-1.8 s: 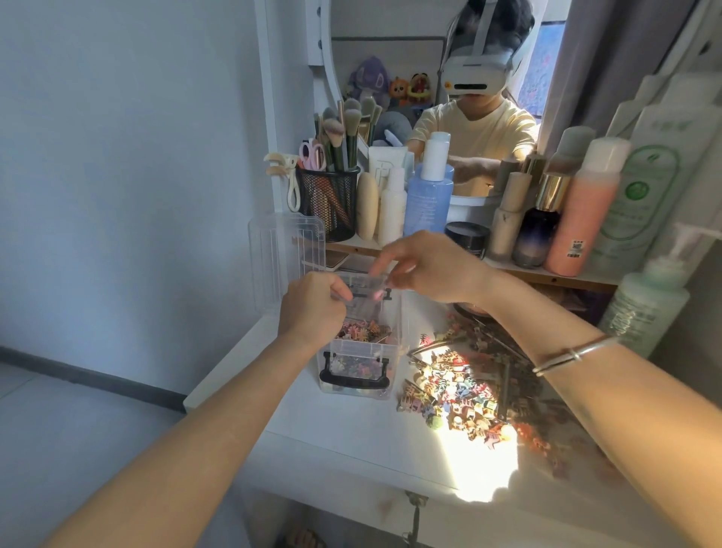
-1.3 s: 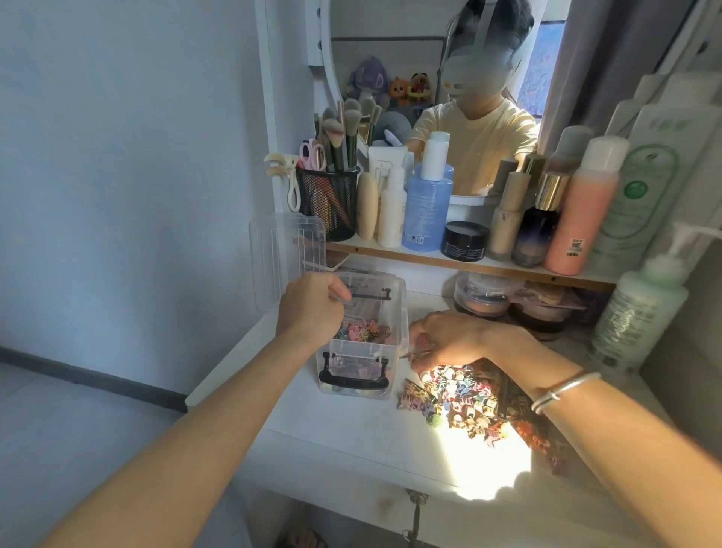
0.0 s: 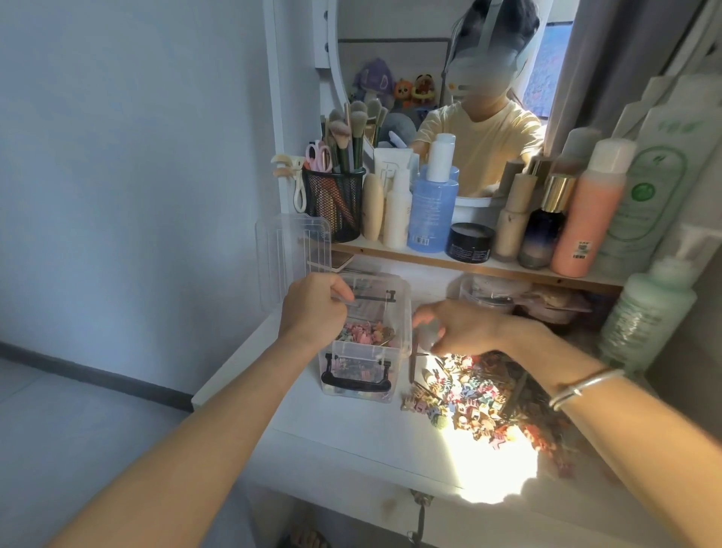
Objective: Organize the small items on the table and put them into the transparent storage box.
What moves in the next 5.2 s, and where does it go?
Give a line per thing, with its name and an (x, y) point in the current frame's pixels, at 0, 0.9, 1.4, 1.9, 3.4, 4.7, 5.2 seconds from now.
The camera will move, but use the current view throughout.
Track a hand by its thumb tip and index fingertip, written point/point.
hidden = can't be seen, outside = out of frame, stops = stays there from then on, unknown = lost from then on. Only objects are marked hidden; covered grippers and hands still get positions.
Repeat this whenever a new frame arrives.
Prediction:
long brown hair clip: (413, 356) (403, 299) hidden hidden hidden hidden hidden
thin dark hair clip: hidden hidden hidden hidden hidden (438, 362) (422, 367)
right hand: (431, 350)/(407, 329) (408, 290)/(399, 285) (397, 368)/(395, 370) (406, 317)/(398, 300) (436, 401)/(426, 365) (392, 306)/(371, 294) (417, 383)/(415, 364)

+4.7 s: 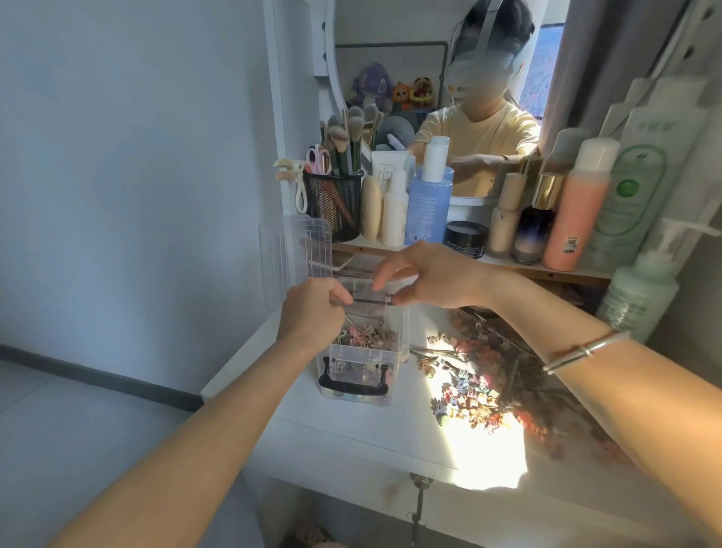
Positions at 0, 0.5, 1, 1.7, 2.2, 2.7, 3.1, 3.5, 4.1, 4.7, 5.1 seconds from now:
thin dark hair clip: (434, 353) (419, 359) (427, 287) hidden hidden hidden hidden hidden hidden hidden hidden
bunch of colorful mini claw clips: hidden hidden hidden hidden hidden hidden hidden (444, 399) (445, 395) (442, 381) (384, 334)
left hand: (323, 304)/(348, 297) (336, 305)/(352, 300) (338, 301)/(344, 297) (361, 292)/(363, 292) (343, 298)/(353, 290) (340, 301)/(353, 291) (340, 301)/(355, 292) (340, 302)/(354, 293) (338, 303)/(353, 292) (338, 303)/(355, 295) (344, 305)/(362, 293)
right hand: (390, 300)/(370, 290) (415, 375)/(414, 357) (446, 300)/(436, 303) (427, 325)/(422, 306) (436, 328)/(422, 334) (422, 301)/(417, 303) (395, 386)/(396, 374) (428, 317)/(424, 313) (441, 425)/(407, 372) (431, 386)/(422, 382) (376, 297)/(368, 286)

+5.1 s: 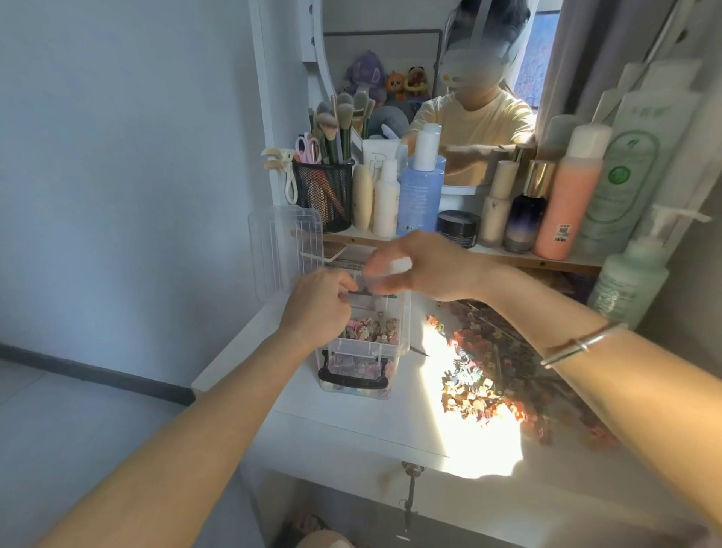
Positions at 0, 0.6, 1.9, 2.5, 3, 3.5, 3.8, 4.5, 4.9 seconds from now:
bunch of pink mini hair clips: hidden hidden hidden hidden (451, 356) (447, 354) (439, 351) (382, 325) hidden
bunch of long hair clips: hidden hidden hidden hidden hidden hidden hidden (470, 361) (439, 366)
right hand: (366, 287)/(358, 276) (444, 423)/(412, 374) (422, 332)/(422, 302) (420, 348)/(407, 344) (370, 282)/(358, 267) (431, 374)/(424, 345) (435, 363)/(420, 346) (401, 288)/(384, 253) (421, 382)/(410, 340)

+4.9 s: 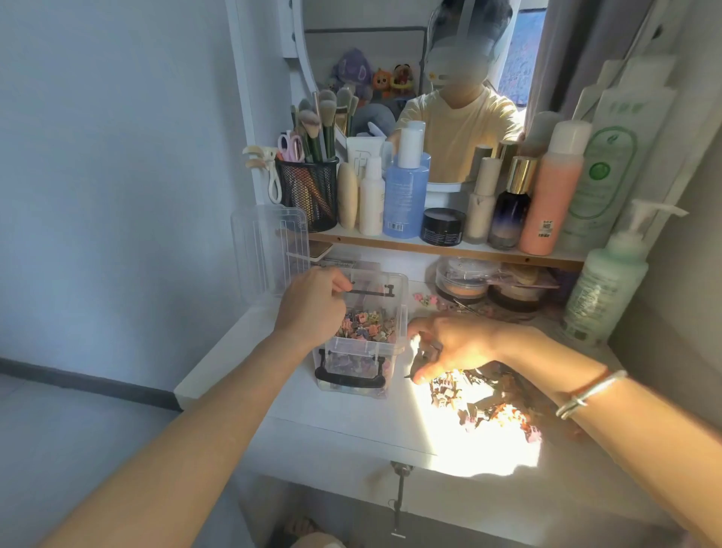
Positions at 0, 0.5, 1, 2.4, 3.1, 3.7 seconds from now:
bunch of long hair clips: (426, 364) (422, 333) (368, 303) (360, 323) hidden hidden
left hand: (327, 291)/(347, 284) (328, 291)/(347, 284) (326, 292)/(342, 279) (318, 292)/(334, 277) stops
right hand: (408, 380)/(397, 338) (428, 330)/(416, 324) (355, 271)/(359, 268) (411, 293)/(407, 295) (405, 321)/(424, 313) (390, 261)/(384, 254)

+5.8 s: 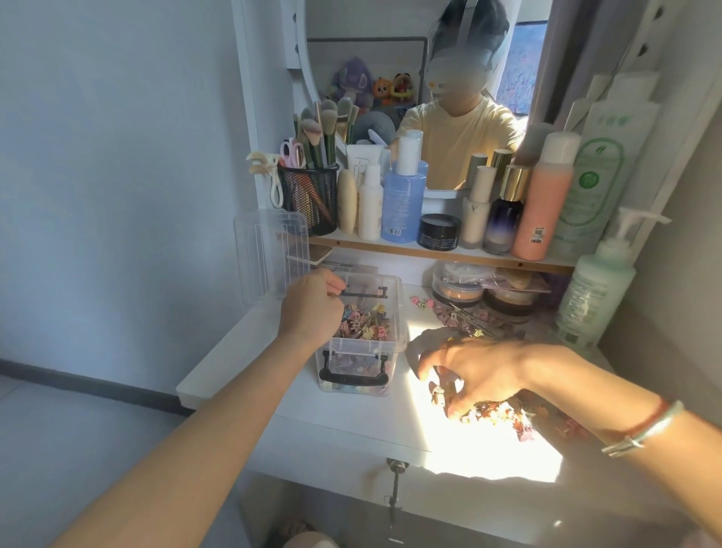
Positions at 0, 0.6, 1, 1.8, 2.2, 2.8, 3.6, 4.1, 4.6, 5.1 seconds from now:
bunch of small claw clips: (444, 390) (400, 274) (362, 324) hidden hidden hidden hidden hidden hidden hidden
left hand: (319, 295)/(339, 282) (321, 293)/(340, 282) (319, 291)/(332, 273) (328, 281)/(341, 272) (329, 289)/(344, 276) (336, 287)/(347, 278) (332, 289)/(347, 281) stops
right hand: (446, 415)/(416, 378) (391, 281)/(388, 277) (433, 299)/(418, 283) (434, 332)/(423, 339) (376, 265)/(366, 263) (423, 325)/(419, 317) (371, 262)/(378, 267) (419, 316)/(419, 302) (414, 264)/(405, 263) (453, 334)/(443, 318)

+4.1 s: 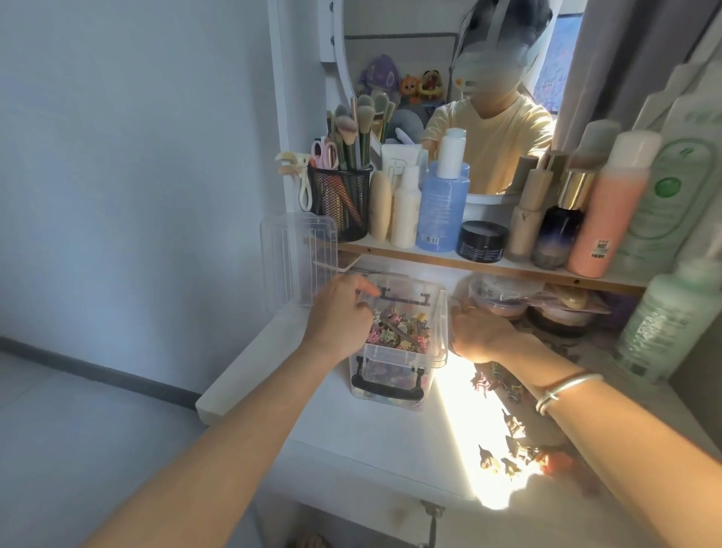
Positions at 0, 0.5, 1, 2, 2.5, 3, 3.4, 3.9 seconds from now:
transparent storage box with black latches: (395, 342) (394, 341) (398, 341) (414, 346) (416, 345) (420, 347) stops
slim metal hair clip: hidden hidden hidden hidden hidden (519, 368) (519, 368) (509, 287)
left hand: (359, 301)/(378, 291) (359, 301)/(378, 293) (359, 301)/(379, 289) (375, 306)/(395, 292) (375, 304)/(397, 292) (381, 303)/(400, 295) (384, 304)/(404, 294) (388, 300)/(406, 293)
right hand: (455, 333)/(454, 316) (456, 278)/(445, 276) (495, 357)/(483, 337) (422, 313)/(404, 289) (493, 420)/(476, 374) (503, 317)/(482, 313) (486, 310)/(468, 295) (513, 278)/(501, 280)

